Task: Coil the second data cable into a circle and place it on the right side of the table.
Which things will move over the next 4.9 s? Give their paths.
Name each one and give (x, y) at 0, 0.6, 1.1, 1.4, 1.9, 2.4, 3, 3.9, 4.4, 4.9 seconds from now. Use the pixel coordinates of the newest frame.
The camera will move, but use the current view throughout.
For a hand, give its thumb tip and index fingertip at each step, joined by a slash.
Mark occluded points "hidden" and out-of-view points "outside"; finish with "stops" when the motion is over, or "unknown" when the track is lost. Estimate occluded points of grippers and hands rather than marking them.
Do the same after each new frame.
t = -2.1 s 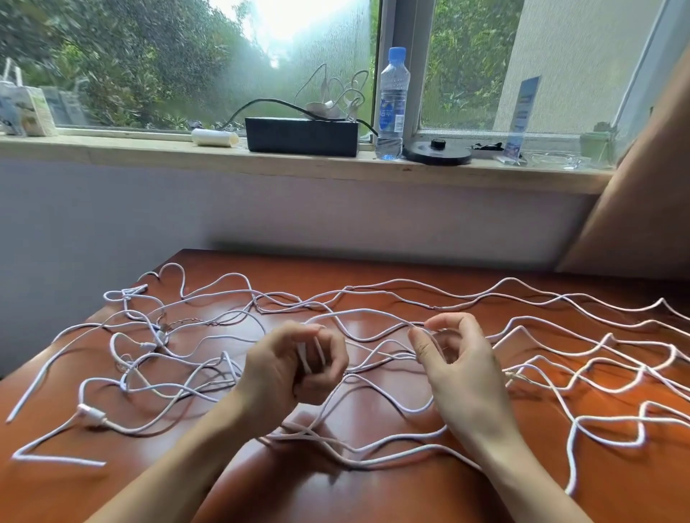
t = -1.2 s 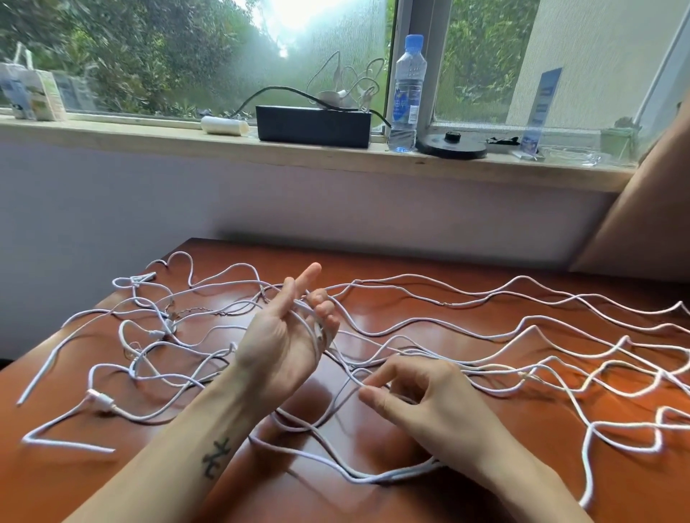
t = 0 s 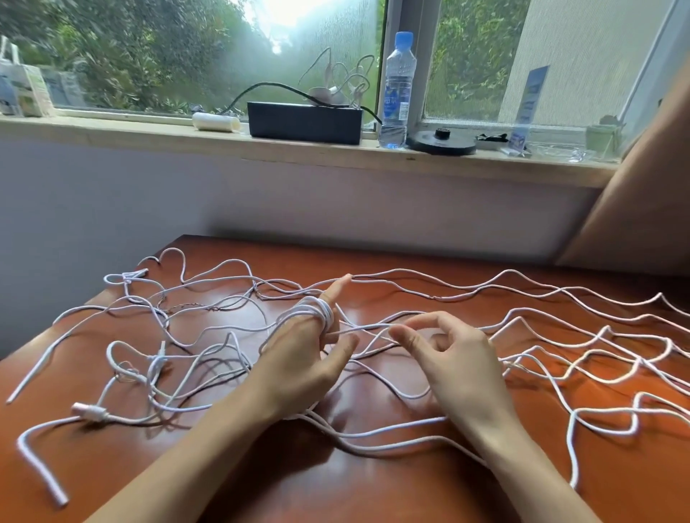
white data cable: (316, 311) (307, 308) (317, 314) (322, 331) (290, 311) (275, 306) (292, 311) (304, 302) (330, 326) (327, 327)
left hand: (356, 331)/(352, 273) (347, 311)/(338, 292) (332, 318)/(357, 337) (331, 311)/(357, 364) (296, 287)/(307, 322) (283, 288)/(280, 310) (281, 273)/(298, 283) (325, 290)/(348, 310) (338, 300)/(378, 333) (372, 326)/(372, 351)
right hand: (392, 327)/(405, 331) (411, 323)/(399, 304) (407, 316)/(424, 336) (418, 310)/(419, 311) (406, 318)/(405, 319) (397, 329)/(411, 340) (352, 378)/(368, 380) (396, 321)/(389, 306) (408, 312)/(418, 281) (397, 318)/(403, 292)

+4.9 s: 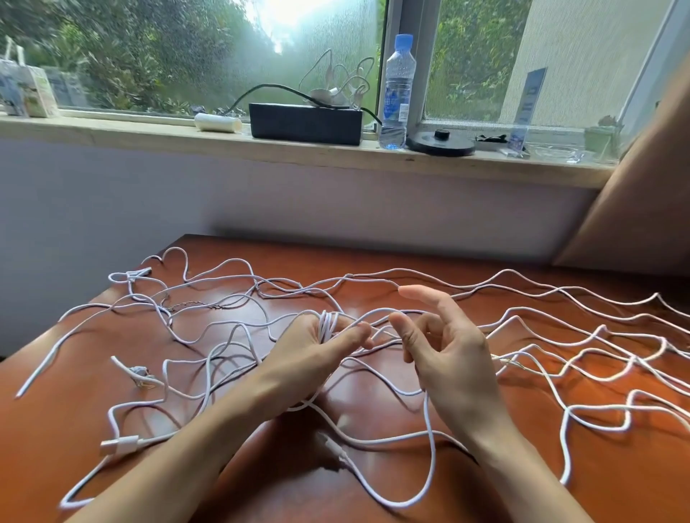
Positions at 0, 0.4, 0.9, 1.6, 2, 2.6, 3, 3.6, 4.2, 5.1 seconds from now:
white data cable: (327, 325) (330, 309) (320, 327) (280, 299) (290, 299) (293, 294) (306, 302) (342, 330) (344, 349) (347, 357)
left hand: (370, 324)/(370, 348) (338, 305)/(362, 349) (330, 300)/(365, 347) (281, 280)/(326, 260) (290, 272)/(318, 255) (318, 274)/(340, 276) (336, 299)/(343, 326) (340, 300)/(328, 355) (315, 296)/(331, 370) (319, 287)/(343, 382)
right hand: (395, 316)/(401, 290) (368, 345)/(400, 275) (388, 328)/(398, 329) (367, 349)/(376, 350) (353, 371)/(357, 369) (359, 363)/(346, 340) (364, 353)/(366, 338) (372, 338)/(375, 311) (365, 339)/(346, 322) (366, 348)/(357, 345)

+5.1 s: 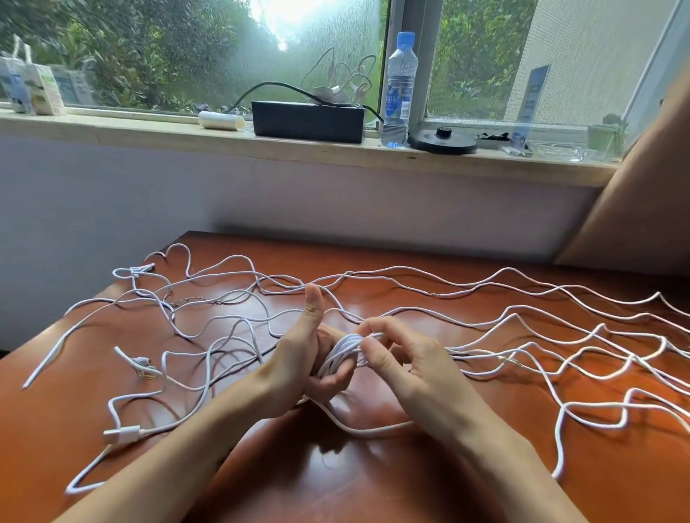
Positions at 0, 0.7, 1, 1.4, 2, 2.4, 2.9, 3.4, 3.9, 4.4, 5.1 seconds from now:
white data cable: (344, 352) (355, 345) (366, 340) (374, 330) (377, 319) (378, 329) (390, 348) (391, 355) (370, 320) (344, 299) (347, 310)
left hand: (317, 283)/(340, 377) (337, 350)/(359, 341) (367, 342)/(372, 334) (368, 330)/(372, 330) (368, 321)/(369, 332) (360, 322)/(359, 337) (372, 338)/(376, 349) (375, 343)/(375, 355) (357, 307)/(356, 330) (324, 293)/(339, 308) (328, 299)/(337, 317)
right hand: (363, 343)/(354, 340) (371, 328)/(367, 340) (386, 317)/(379, 336) (406, 305)/(398, 331) (415, 297)/(406, 332) (422, 305)/(415, 316) (440, 291)/(430, 288) (448, 293)/(442, 293) (416, 323)/(419, 326) (369, 352)/(372, 345) (360, 349)/(354, 348)

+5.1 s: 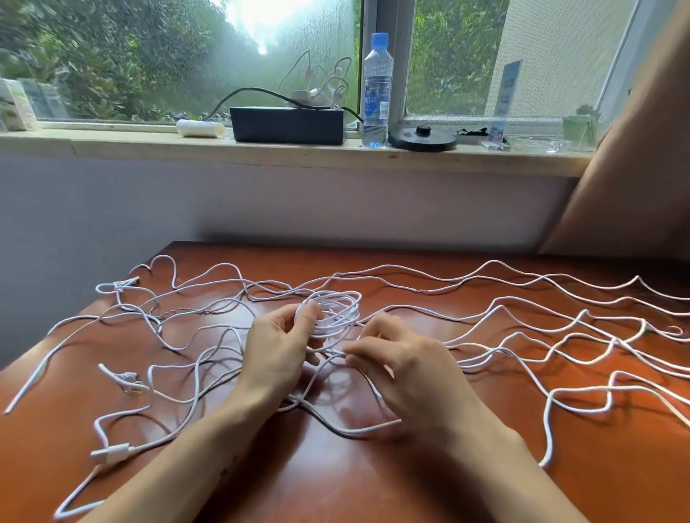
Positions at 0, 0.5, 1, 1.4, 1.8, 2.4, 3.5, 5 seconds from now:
white data cable: (334, 313) (360, 336) (387, 373) (389, 377) (385, 361) (342, 304) (372, 349) (378, 358)
left hand: (315, 303)/(326, 320) (351, 323)/(354, 340) (374, 348)/(360, 371) (372, 359)/(359, 380) (369, 342)/(363, 368) (316, 295)/(335, 326) (356, 334)/(348, 353) (378, 354)/(359, 362)
right hand: (348, 350)/(343, 350) (385, 320)/(377, 324) (405, 307)/(399, 325) (406, 314)/(398, 338) (391, 321)/(388, 327) (346, 350)/(344, 358) (375, 324)/(375, 325) (379, 330)/(380, 329)

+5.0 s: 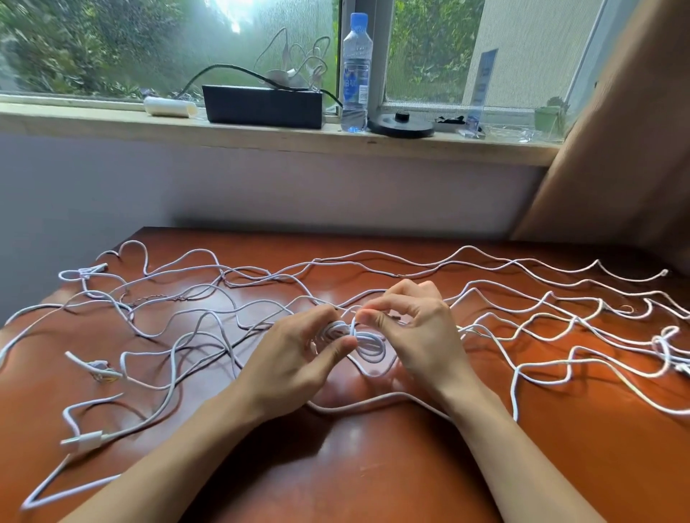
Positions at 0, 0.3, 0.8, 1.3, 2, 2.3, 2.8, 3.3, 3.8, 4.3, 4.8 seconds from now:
white data cable: (357, 339) (352, 336) (350, 332) (348, 330) (330, 312) (330, 310) (335, 316) (412, 314) (595, 355) outside outside
left hand: (357, 335)/(338, 343) (345, 337)/(335, 341) (338, 332)/(329, 337) (338, 332)/(328, 337) (328, 318)/(313, 327) (327, 313)/(312, 322) (322, 307)/(320, 324) (390, 308)/(384, 311) (545, 338)/(533, 333) outside outside
right hand: (358, 312)/(359, 312) (363, 308)/(359, 312) (361, 307)/(357, 310) (357, 314)/(358, 313) (350, 315)/(345, 313) (345, 329)/(343, 304) (370, 331)/(352, 307) (437, 327)/(426, 302) (590, 370)/(579, 337) outside outside

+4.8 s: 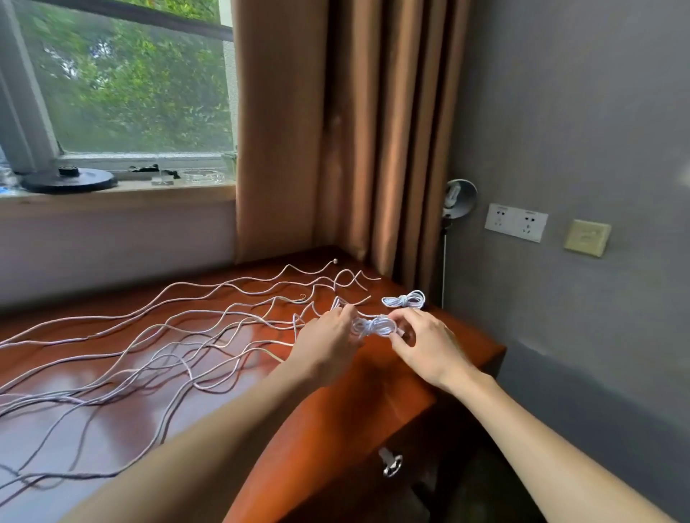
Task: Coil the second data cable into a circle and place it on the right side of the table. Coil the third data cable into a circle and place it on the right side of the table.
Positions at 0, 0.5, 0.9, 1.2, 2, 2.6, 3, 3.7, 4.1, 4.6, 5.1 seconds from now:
white data cable: (374, 326) (405, 317) (404, 309) (405, 311) (405, 308) (403, 309) (403, 309) (403, 309) (403, 309) (403, 309) hidden
white data cable: (253, 350) (253, 350) (253, 350) (253, 350) (351, 313) (330, 328) (185, 404) outside outside outside outside
left hand: (365, 333)/(358, 317) (380, 323)/(389, 311) (375, 320)/(386, 299) (367, 316)/(371, 304) (374, 312)/(374, 313) (370, 307)/(369, 310) (326, 296)/(322, 301) (161, 302)/(163, 310) (64, 342)/(72, 338) outside outside
right hand: (390, 334)/(388, 321) (422, 319)/(418, 308) (428, 309)/(422, 304) (430, 311)/(426, 308) (424, 317)/(427, 298) (402, 327)/(395, 304) (351, 314)/(347, 286) (202, 329)/(204, 288) (143, 331)/(148, 337) (45, 347)/(39, 348) (32, 356)/(19, 350)

